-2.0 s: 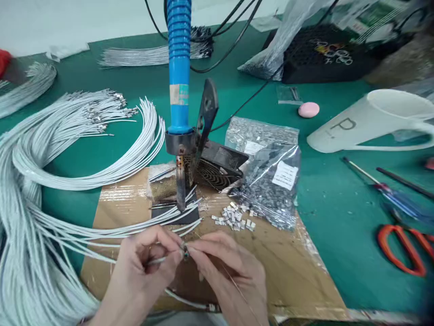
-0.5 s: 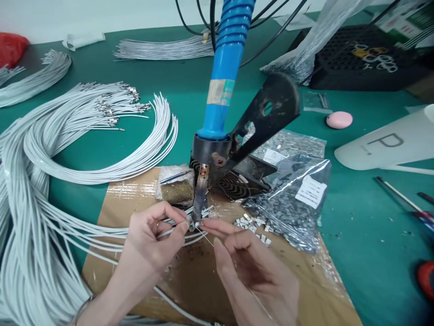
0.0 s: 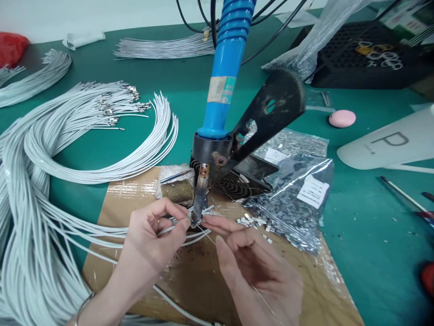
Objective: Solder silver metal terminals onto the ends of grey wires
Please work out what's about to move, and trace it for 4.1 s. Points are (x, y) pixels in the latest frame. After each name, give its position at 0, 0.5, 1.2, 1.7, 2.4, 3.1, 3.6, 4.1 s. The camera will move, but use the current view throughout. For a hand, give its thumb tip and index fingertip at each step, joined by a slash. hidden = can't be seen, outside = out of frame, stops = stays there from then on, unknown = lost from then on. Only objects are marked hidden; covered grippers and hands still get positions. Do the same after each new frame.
thin solder wire: (245, 276) (246, 280) (247, 285) (248, 286) (250, 285) (250, 286) stops

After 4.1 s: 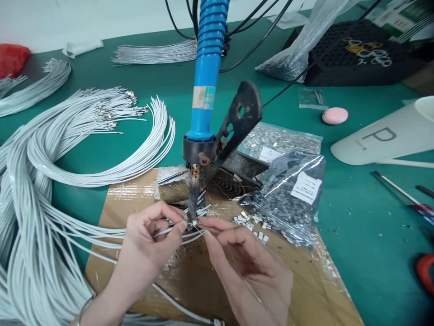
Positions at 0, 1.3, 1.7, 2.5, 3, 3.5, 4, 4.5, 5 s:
grey wire: (163, 233) (162, 233) (163, 233) (163, 239) (178, 266) (178, 266) hidden hidden hidden
grey wire: hidden hidden hidden hidden (166, 246) (178, 295) (175, 281) (175, 271) (173, 265)
thin solder wire: (244, 282) (240, 278) (239, 278) (246, 280) (264, 295) (280, 308) (277, 305) (267, 306) (261, 308)
silver metal terminal: (194, 223) (194, 224) (193, 225) (195, 227) (203, 255) (203, 255) hidden hidden hidden
silver metal terminal: hidden hidden hidden hidden hidden (228, 236) (218, 258) (206, 263) (205, 264)
left hand: (192, 227)/(182, 232) (190, 226)/(183, 232) (191, 227)/(183, 233) (184, 226)/(183, 238) (160, 249)/(165, 248) (179, 297)/(190, 284) (214, 268)/(200, 279) (205, 259)/(191, 271) (194, 257)/(192, 274)
right hand: (207, 232)/(212, 252) (205, 234)/(207, 247) (205, 234)/(207, 250) (210, 231)/(213, 243) (288, 242)/(269, 245) (236, 238)/(228, 240) (217, 255)/(215, 261) (206, 265)/(201, 263) (205, 264)/(197, 264)

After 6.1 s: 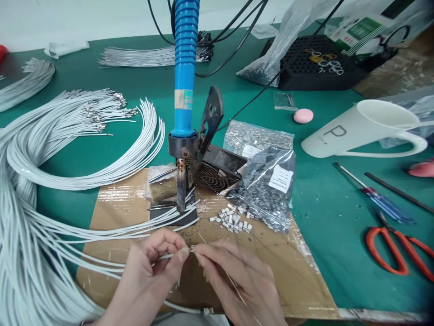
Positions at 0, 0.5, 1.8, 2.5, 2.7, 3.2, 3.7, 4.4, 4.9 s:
thin solder wire: (235, 288) (236, 282) (231, 286) (261, 284) (245, 278) (234, 288) (233, 288) (236, 280) (234, 279)
silver metal terminal: (193, 249) (192, 247) (186, 250) (213, 248) (200, 250) (190, 253) (192, 251) (194, 250) (189, 255)
left hand: (196, 251)/(185, 257) (185, 247)/(179, 251) (180, 245)/(180, 251) (189, 247)/(176, 255) (191, 249)/(177, 255) (188, 253)/(177, 255) (187, 249)/(176, 254) (187, 250)/(176, 257) (188, 254)/(175, 259)
right hand: (201, 254)/(189, 254) (202, 249)/(190, 239) (186, 245)/(178, 248) (215, 246)/(207, 241) (199, 246)/(195, 249) (193, 256)/(184, 251) (196, 256)/(189, 253) (195, 249)/(193, 251) (190, 252)/(189, 259)

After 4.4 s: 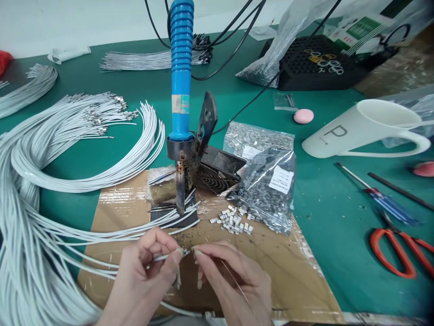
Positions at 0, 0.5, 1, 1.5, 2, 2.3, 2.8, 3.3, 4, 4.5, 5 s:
grey wire: (160, 258) (160, 259) (161, 259) (160, 257) (164, 257) (163, 256) (163, 254) (157, 240) (159, 227) stops
thin solder wire: (236, 283) (234, 282) (235, 284) (236, 286) (242, 284) (240, 283) (233, 281) (206, 246) (220, 253) stops
silver metal terminal: (194, 252) (189, 257) (190, 259) (194, 256) (191, 252) (190, 250) (193, 249) (184, 231) (185, 218) stops
left hand: (187, 253)/(177, 259) (188, 256)/(176, 261) (190, 257)/(176, 264) (189, 253)/(177, 258) (190, 255)/(182, 261) (188, 255)/(181, 260) (187, 251)/(182, 256) (178, 232)/(175, 239) (174, 217)/(174, 227) (174, 215)/(175, 225) (178, 215)/(172, 222)
right hand: (196, 252)/(193, 253) (190, 254)/(189, 261) (190, 254)/(189, 263) (195, 253)/(193, 260) (191, 247)/(190, 251) (191, 246)/(187, 245) (202, 239)/(189, 240) (211, 237)/(210, 259) (203, 229)/(204, 244) stops

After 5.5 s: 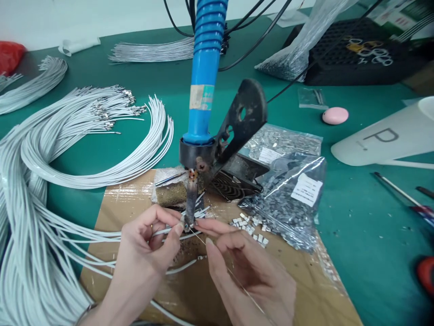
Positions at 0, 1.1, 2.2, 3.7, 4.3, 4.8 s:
thin solder wire: (233, 275) (236, 279) (240, 281) (239, 282) stops
right hand: (211, 238)/(211, 260) (209, 238)/(211, 258) (208, 238)/(210, 257) (206, 237)/(207, 251) stops

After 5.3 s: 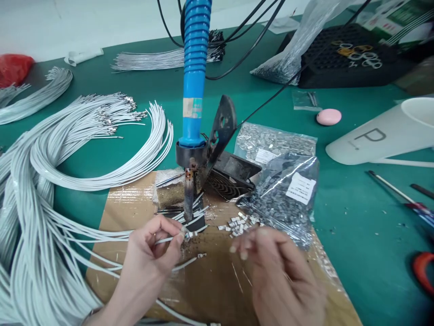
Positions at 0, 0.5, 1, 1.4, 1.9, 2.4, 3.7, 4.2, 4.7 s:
grey wire: (163, 240) (166, 283) hidden hidden hidden hidden hidden hidden hidden
thin solder wire: hidden hidden hidden hidden hidden (244, 293) (223, 290) hidden hidden
silver metal terminal: (192, 235) (205, 294) hidden hidden hidden hidden hidden hidden hidden
brown cleaning pad: (171, 196) (171, 196) (171, 196) (171, 196) (158, 219) (185, 253) (186, 235) (286, 245) (343, 251)
left hand: (188, 236)/(181, 242) (185, 277)/(189, 285) (131, 276)/(129, 267) (142, 194)/(144, 190) (153, 221)/(143, 223) (173, 248)/(175, 236) (175, 232)/(186, 229) (150, 239)/(152, 233) unknown
right hand: (256, 233)/(244, 241) (307, 244)/(260, 233) (305, 247)/(256, 238) (300, 245)/(252, 237) (250, 243)/(231, 243) (198, 244)/(192, 243) (196, 234)/(188, 229) unknown

